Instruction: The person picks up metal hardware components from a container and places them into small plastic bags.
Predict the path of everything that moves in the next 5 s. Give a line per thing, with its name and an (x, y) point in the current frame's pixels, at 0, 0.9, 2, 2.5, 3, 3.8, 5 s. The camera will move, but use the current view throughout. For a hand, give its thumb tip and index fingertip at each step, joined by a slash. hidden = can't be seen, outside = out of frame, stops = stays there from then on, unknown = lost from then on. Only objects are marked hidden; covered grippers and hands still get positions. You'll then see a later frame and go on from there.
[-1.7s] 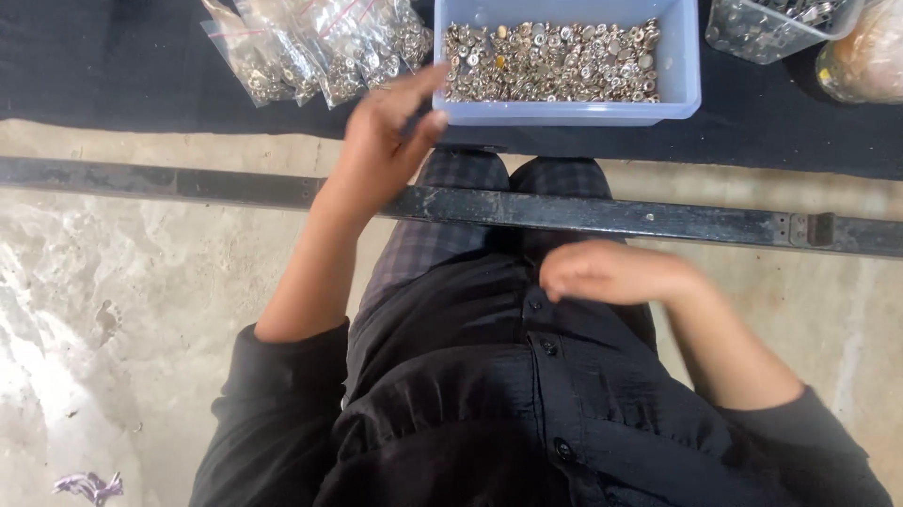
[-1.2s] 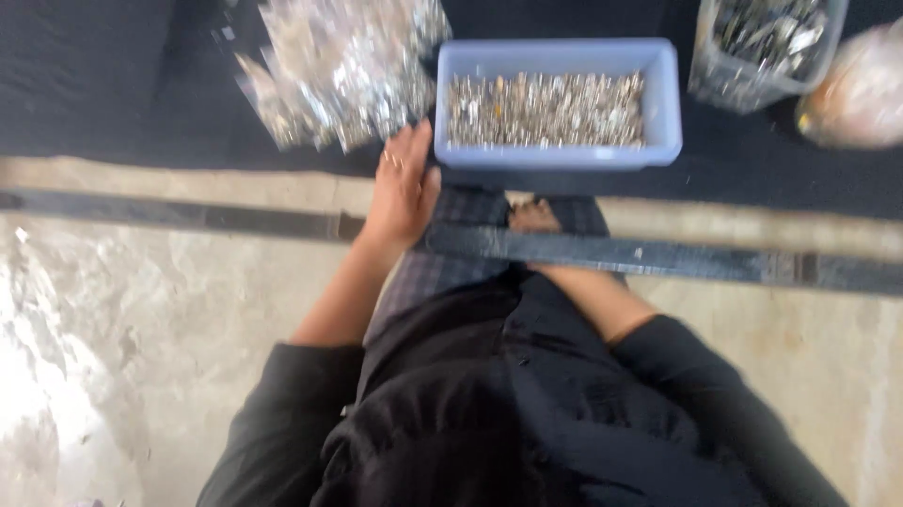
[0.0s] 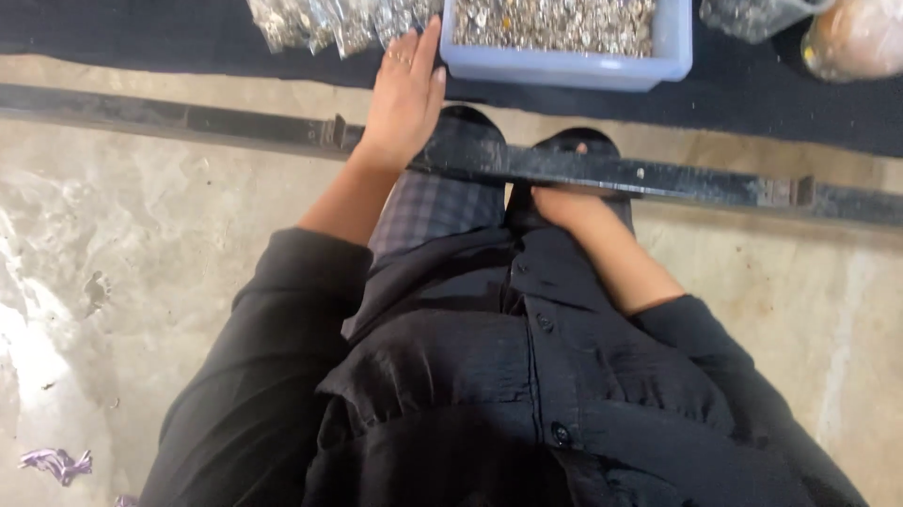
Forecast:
left hand: (437, 68)/(433, 25) (433, 82)/(431, 40) (430, 78)/(433, 44) (433, 79)/(434, 40) (432, 79)/(430, 42) (427, 77)/(425, 44) (423, 74)/(419, 41)
right hand: (538, 189)/(535, 174) (539, 194)/(541, 180) (551, 203)/(564, 220) (552, 205)/(565, 218) (558, 211)/(573, 230) (644, 192)/(620, 199) (854, 8)/outside

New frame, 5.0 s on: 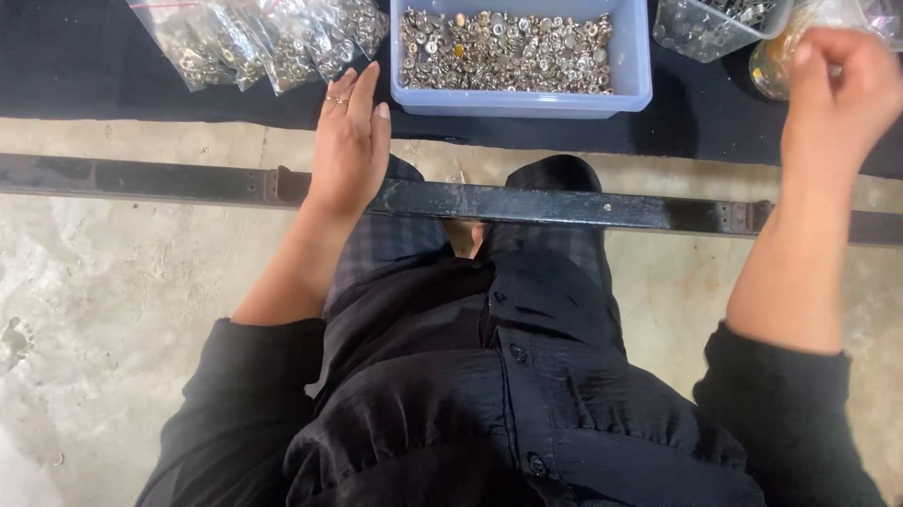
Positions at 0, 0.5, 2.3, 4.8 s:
left hand: (379, 107)/(372, 66) (374, 104)/(366, 69) (362, 110)/(355, 68) (492, 130)/(486, 52)
right hand: (810, 54)/(800, 44) (548, 180)/(543, 176) (859, 27)/(890, 25) unknown

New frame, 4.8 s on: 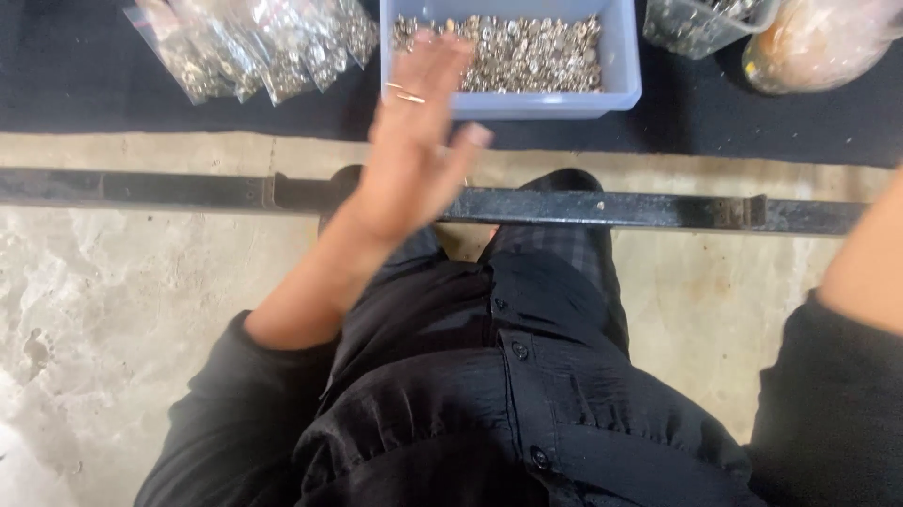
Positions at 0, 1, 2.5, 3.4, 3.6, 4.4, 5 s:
small clear zip bag: hidden (522, 177) (483, 200) (467, 39) (463, 7) (484, 31) (490, 33)
bunch of silver metal snaps: hidden hidden hidden hidden hidden (546, 28) outside
left hand: (478, 127)/(466, 48) (530, 169)/(528, 175) (503, 210)/(508, 194) unknown

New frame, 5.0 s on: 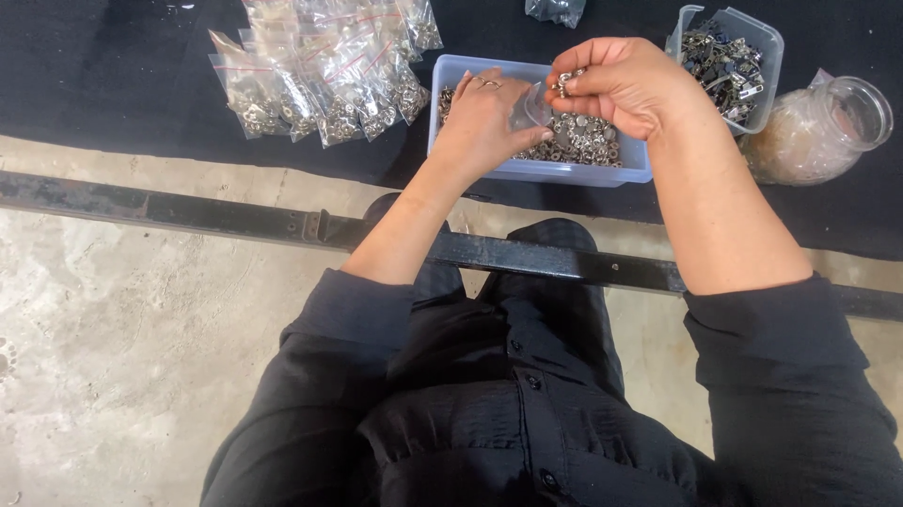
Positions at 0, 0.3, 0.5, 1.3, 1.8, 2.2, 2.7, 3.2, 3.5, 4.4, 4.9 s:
blue plastic tray of metal snaps: (543, 123) (543, 123) (543, 123) (543, 123) (543, 123) (543, 123) (544, 120) (542, 156) (536, 178) (531, 136) (534, 112)
small clear zip bag: (531, 110) (532, 111) (530, 109) (528, 112) (521, 99) (520, 100) (518, 99) (513, 131) (507, 159) (511, 94) (512, 60)
bunch of silver metal snaps: (567, 83) (557, 87) (559, 90) (537, 88) hidden hidden hidden hidden hidden hidden hidden
left hand: (549, 136)/(528, 90) (548, 137)/(528, 94) (548, 136)/(526, 96) (548, 133)/(525, 94) (542, 119)/(520, 82) (539, 118)/(518, 81) (540, 115)/(520, 84) (537, 147)/(518, 120) (529, 181)/(510, 144) (534, 114)/(519, 82) (540, 75)/(526, 48)
right hand: (565, 89)/(556, 70) (556, 93)/(549, 74) (558, 94)/(547, 76) (545, 88)/(530, 73) (583, 123)/(574, 106) (564, 142)/(565, 148) (557, 180)/(559, 167) (549, 220)/(551, 210) (544, 243)/(550, 237) (543, 195)/(549, 189) (545, 171)/(550, 162)

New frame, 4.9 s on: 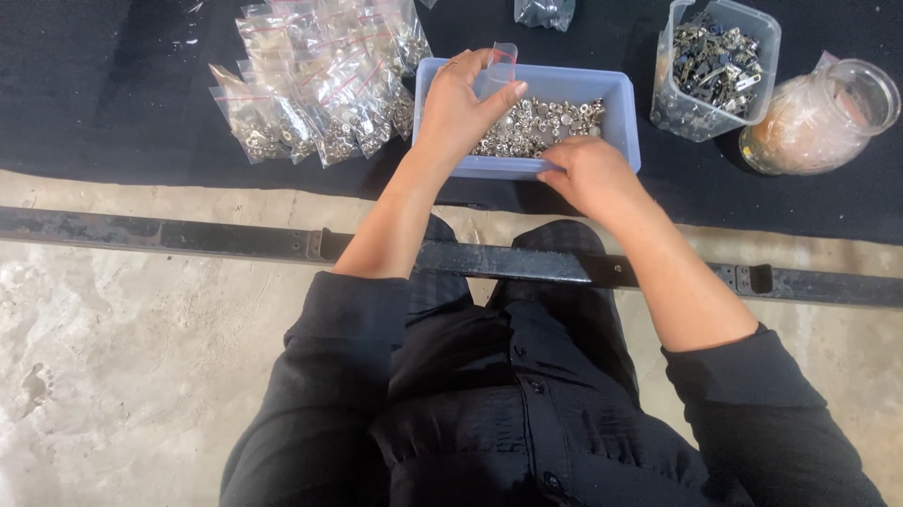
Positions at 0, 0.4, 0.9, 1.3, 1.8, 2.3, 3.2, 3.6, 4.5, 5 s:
small clear zip bag: (497, 72) (495, 73) (498, 86) (503, 98) (503, 98) (506, 102) (504, 96) (505, 95) (497, 93) (522, 76)
bunch of silver metal snaps: hidden hidden hidden hidden (555, 136) (576, 100) (521, 63) (522, 53) hidden hidden
left hand: (525, 85)/(511, 59) (519, 86)/(505, 61) (518, 102)/(499, 69) (523, 117)/(505, 72) (523, 123)/(505, 67) (525, 125)/(510, 71) (525, 118)/(507, 82) (526, 117)/(507, 85) (518, 102)/(517, 74) (530, 122)/(539, 104)
right hand: (542, 177)/(546, 167) (539, 177)/(544, 162) (547, 152)/(540, 128) (569, 148)/(552, 151) (557, 151)/(543, 149) (567, 118)/(559, 102) (515, 78)/(509, 62) (517, 73)/(510, 55) (553, 68)/(508, 69) (539, 48)/(540, 55)

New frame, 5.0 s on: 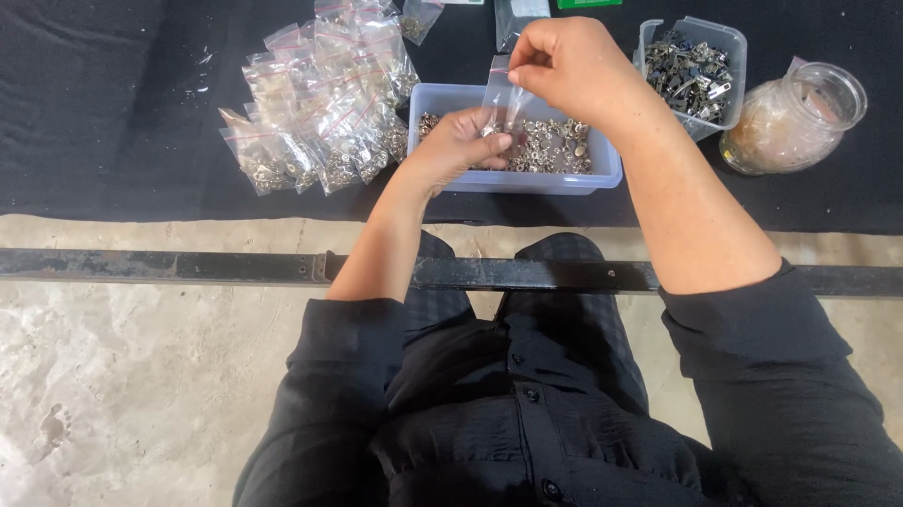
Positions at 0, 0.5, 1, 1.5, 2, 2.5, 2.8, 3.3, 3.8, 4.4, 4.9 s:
small clear zip bag: (502, 99) (447, 75) (465, 93) (482, 122) (493, 130) (490, 129) (492, 131) (494, 133) (488, 134) (365, 60) (394, 78)
small silver metal snap: hidden hidden hidden (539, 120) (509, 110) hidden hidden hidden hidden hidden hidden
left hand: (513, 139)/(522, 123) (462, 91)/(473, 75) (466, 90)/(485, 79) (490, 121)/(496, 119) (496, 137)/(481, 145) (500, 140)/(496, 136) (495, 139)/(485, 144) (490, 131)/(497, 107) (490, 129)/(506, 122) (364, 54)/(380, 56) (385, 84)/(395, 62)
right hand: (515, 73)/(516, 79) (516, 93)/(510, 91) (528, 153)/(518, 150) (543, 123)/(532, 114) (518, 111)/(500, 115) (501, 122)/(490, 118) (522, 121)/(500, 108) (516, 123)/(511, 126) (509, 111)/(510, 119) (545, 134)/(540, 104) (533, 193)/(529, 173)

